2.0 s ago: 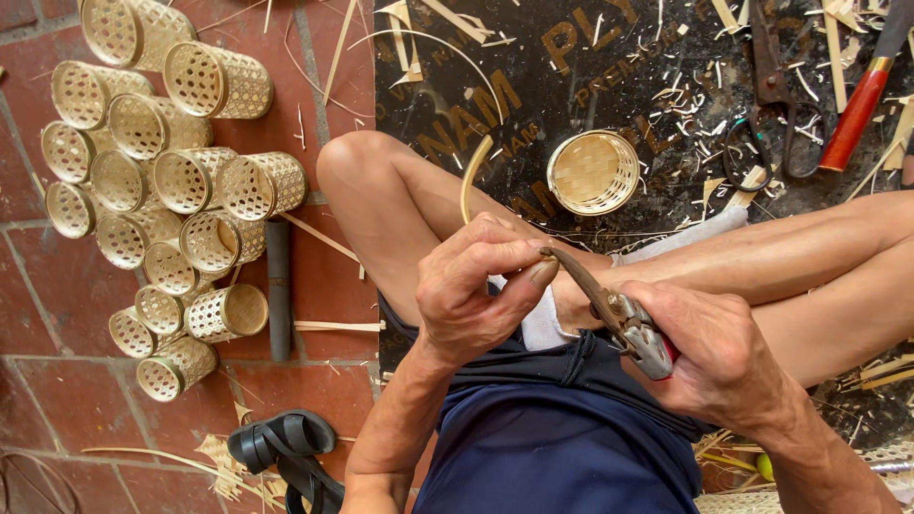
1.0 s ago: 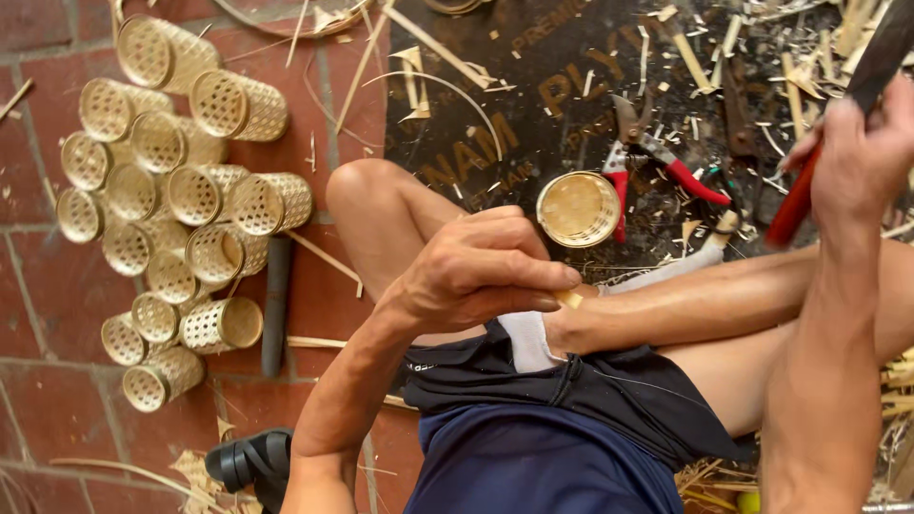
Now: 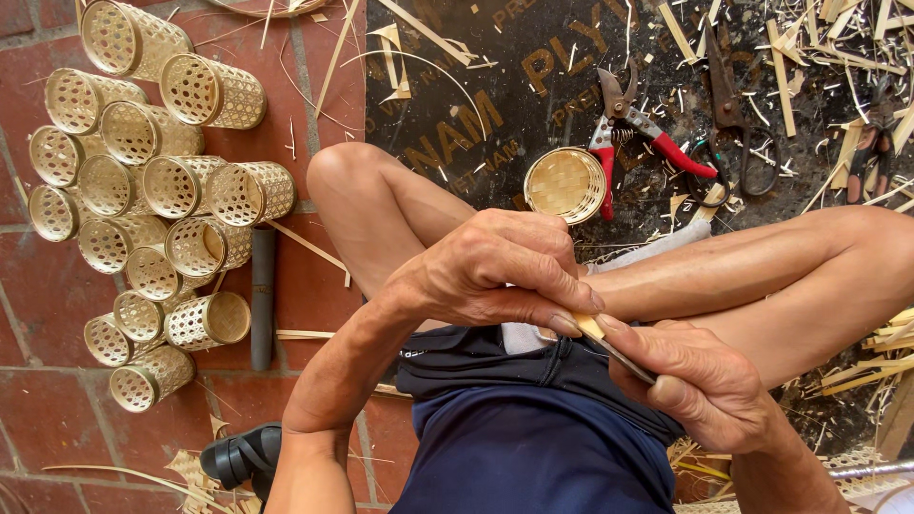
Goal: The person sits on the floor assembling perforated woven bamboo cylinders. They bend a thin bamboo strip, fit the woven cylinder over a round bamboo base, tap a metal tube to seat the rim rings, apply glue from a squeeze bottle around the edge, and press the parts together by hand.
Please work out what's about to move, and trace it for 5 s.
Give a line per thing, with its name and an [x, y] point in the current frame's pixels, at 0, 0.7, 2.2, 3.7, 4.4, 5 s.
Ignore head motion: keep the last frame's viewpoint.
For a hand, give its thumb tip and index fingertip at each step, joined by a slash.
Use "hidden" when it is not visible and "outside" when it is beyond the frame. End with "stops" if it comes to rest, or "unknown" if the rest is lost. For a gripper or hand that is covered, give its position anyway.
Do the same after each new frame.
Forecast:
red-handled knife: [626, 361] [603, 321] [737, 186] [798, 116] stops
thin bamboo strip: [587, 324] [605, 326] [410, 8] [522, 84] [523, 64] [523, 73]
curved bamboo sliver: hidden hidden outside [500, 37] stops
woven bamboo cylinder: [564, 186] [564, 186] [564, 186] [536, 141] [546, 115] [543, 128]
left hand: [566, 341]/[594, 306] [569, 291]/[572, 261] [488, 27]/[482, 39] [501, 138]/[507, 152] [540, 98]/[530, 76] [509, 116]/[518, 112]
right hand: [658, 395]/[613, 325] [630, 369]/[599, 289] [735, 89]/[755, 31] [566, 133]/[569, 114] [557, 93]/[562, 76] [638, 77]/[631, 53]

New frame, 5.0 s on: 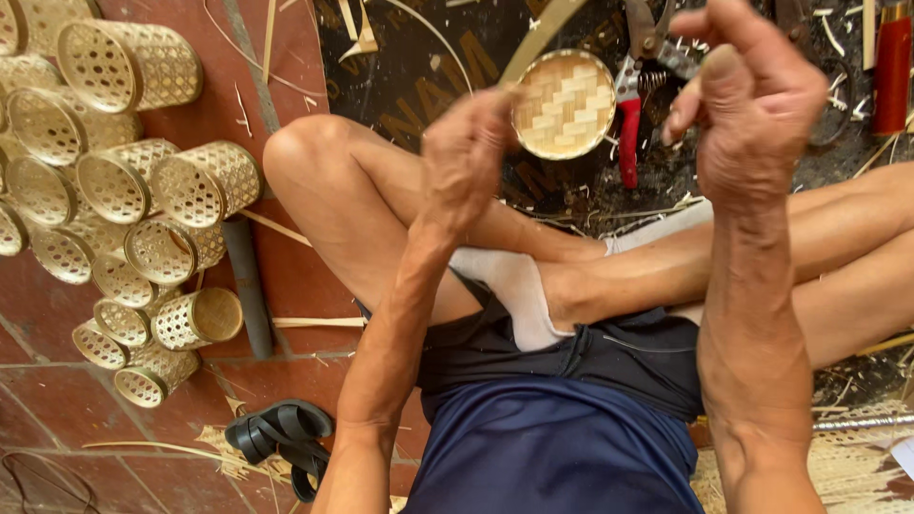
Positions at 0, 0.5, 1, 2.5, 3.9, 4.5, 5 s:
thin bamboo strip: [536, 40] [630, 179] [690, 160] hidden hidden hidden hidden
woven bamboo cylinder: [563, 104] [563, 104] [563, 104] [560, 89] [555, 66] [555, 54] [558, 45]
left hand: [519, 106]/[530, 91] [476, 228]/[503, 202] [471, 215]/[493, 194] [555, 141]/[564, 110] [535, 137]/[548, 97] [537, 121]/[548, 90] [545, 109]/[556, 77]
right hand: [712, 56]/[698, 11] [778, 116]/[793, 80] [840, 88]/[815, 65] [570, 166]/[580, 147] [561, 142]/[563, 124] [577, 131]/[571, 115] [580, 121]/[581, 104]

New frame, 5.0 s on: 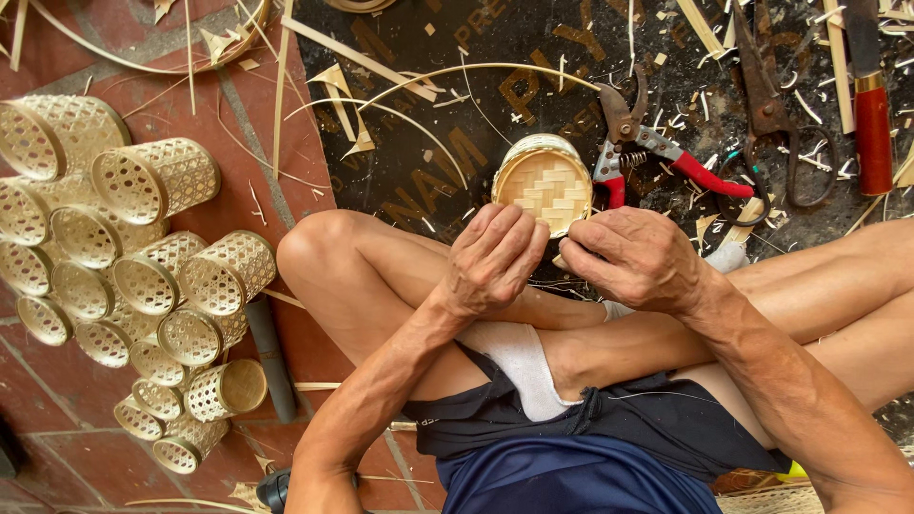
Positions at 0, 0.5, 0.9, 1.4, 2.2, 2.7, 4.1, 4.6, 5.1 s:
woven bamboo cylinder: [543, 183] [537, 195] [530, 189] [533, 176] [542, 184] [541, 203] [541, 201] [545, 207] [540, 212]
left hand: [535, 242]/[542, 220] [524, 247]/[532, 230] [513, 256]/[524, 233] [522, 247]/[528, 225] [531, 239]/[528, 226] [525, 256]/[528, 237] [537, 256]/[532, 248] [534, 262]/[542, 256] [524, 262]/[543, 254]
right hand: [568, 256]/[567, 245] [557, 265]/[553, 252] [541, 239]/[529, 216] [549, 226]/[542, 209] [560, 234]/[548, 225] [563, 250]/[553, 243] [574, 247]/[558, 240] [576, 257]/[569, 255] [567, 265]/[561, 260]

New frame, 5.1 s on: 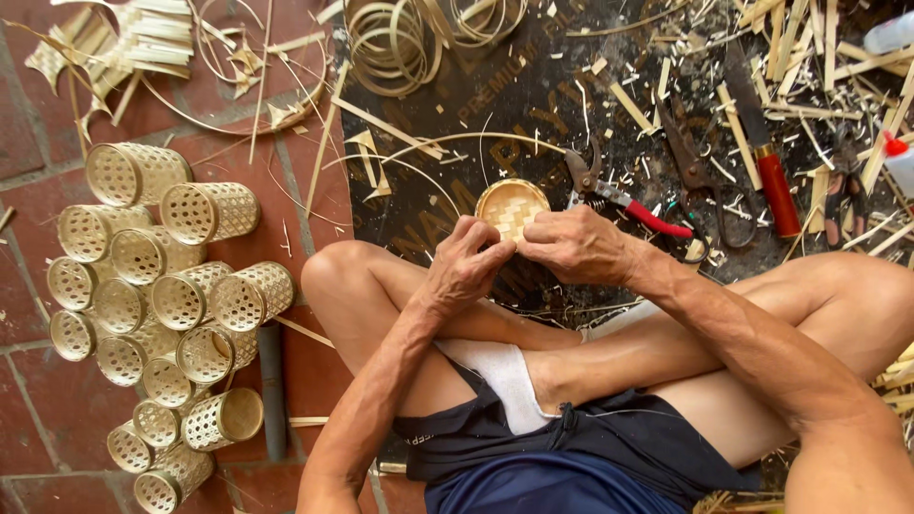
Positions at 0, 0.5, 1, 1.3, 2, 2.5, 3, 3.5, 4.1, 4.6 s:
woven bamboo cylinder: [511, 211] [514, 209] [506, 212] [506, 208] [498, 194] stops
left hand: [500, 254]/[514, 242] [509, 253]/[516, 240] [505, 250]/[509, 241] [507, 246]/[511, 238] [507, 237]/[515, 221] [505, 238]/[513, 221] [504, 239]/[515, 227] [493, 242]/[513, 229] [501, 242]/[510, 228] [499, 238]/[501, 224]
right hand: [533, 253]/[528, 247] [530, 250]/[532, 246] [526, 247]/[530, 245] [527, 240]/[530, 238] [522, 241]/[522, 226] [527, 237]/[524, 225] [531, 238]/[523, 229] [536, 232]/[522, 223] [530, 185]/[527, 181] [529, 176]/[531, 170]

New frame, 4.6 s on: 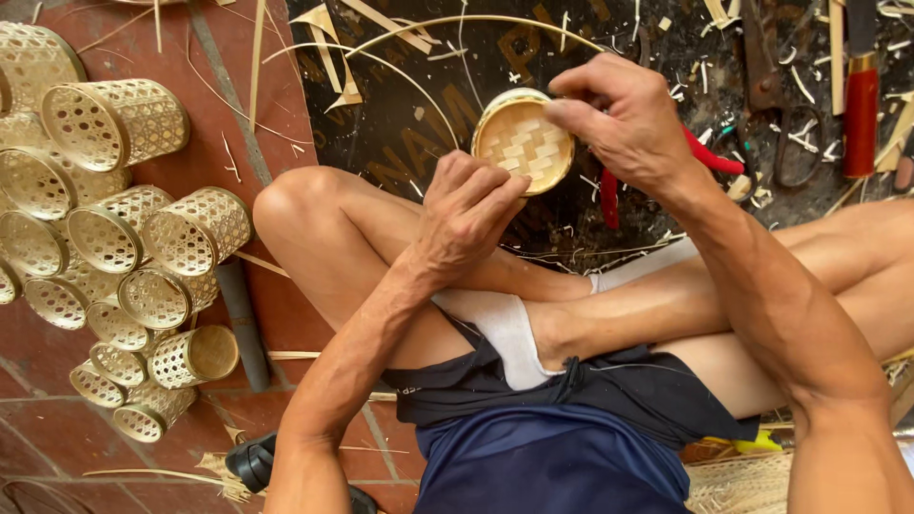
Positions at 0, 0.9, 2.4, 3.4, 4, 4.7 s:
woven bamboo cylinder: [523, 141] [506, 137] [543, 260] [553, 217] [535, 207] [535, 201]
grey metal tube: [244, 324] [244, 324] [285, 322] [721, 344] [561, 293] [545, 262]
left hand: [514, 195]/[519, 180] [464, 168]/[461, 126] [331, 377]/[313, 367] [537, 241]/[519, 247] [529, 232]/[512, 247] [532, 231]/[515, 238]
right hand: [558, 106]/[561, 97] [562, 141]/[572, 137] [679, 302]/[663, 251] outside/[866, 496] [560, 460]/[567, 397] [577, 413]/[572, 347]

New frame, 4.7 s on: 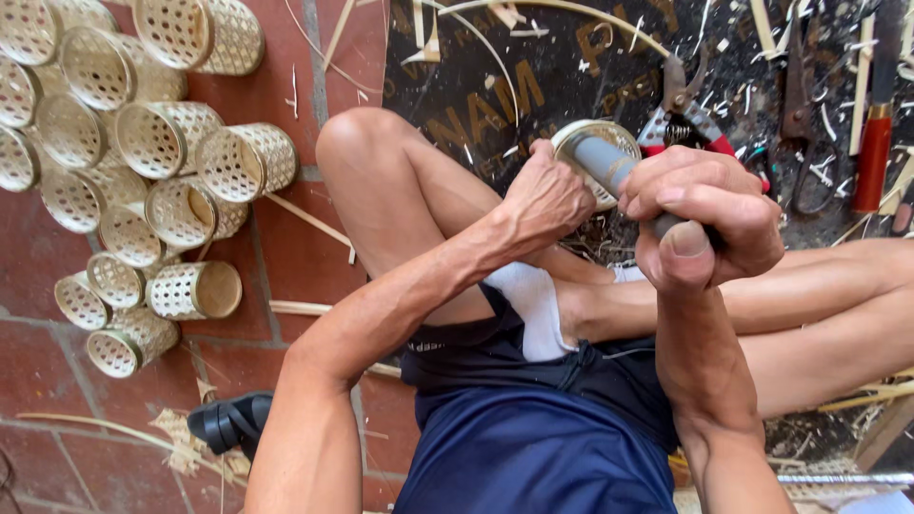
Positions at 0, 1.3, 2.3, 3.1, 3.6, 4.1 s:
grey metal tube: [626, 178] [669, 223] [732, 209] [720, 162] [684, 159] [754, 182]
right hand: [689, 249]/[682, 203] [740, 205]/[706, 184] [820, 248]/[786, 218] [734, 220]/[727, 192] [742, 204]/[710, 174] [791, 236]/[752, 201]

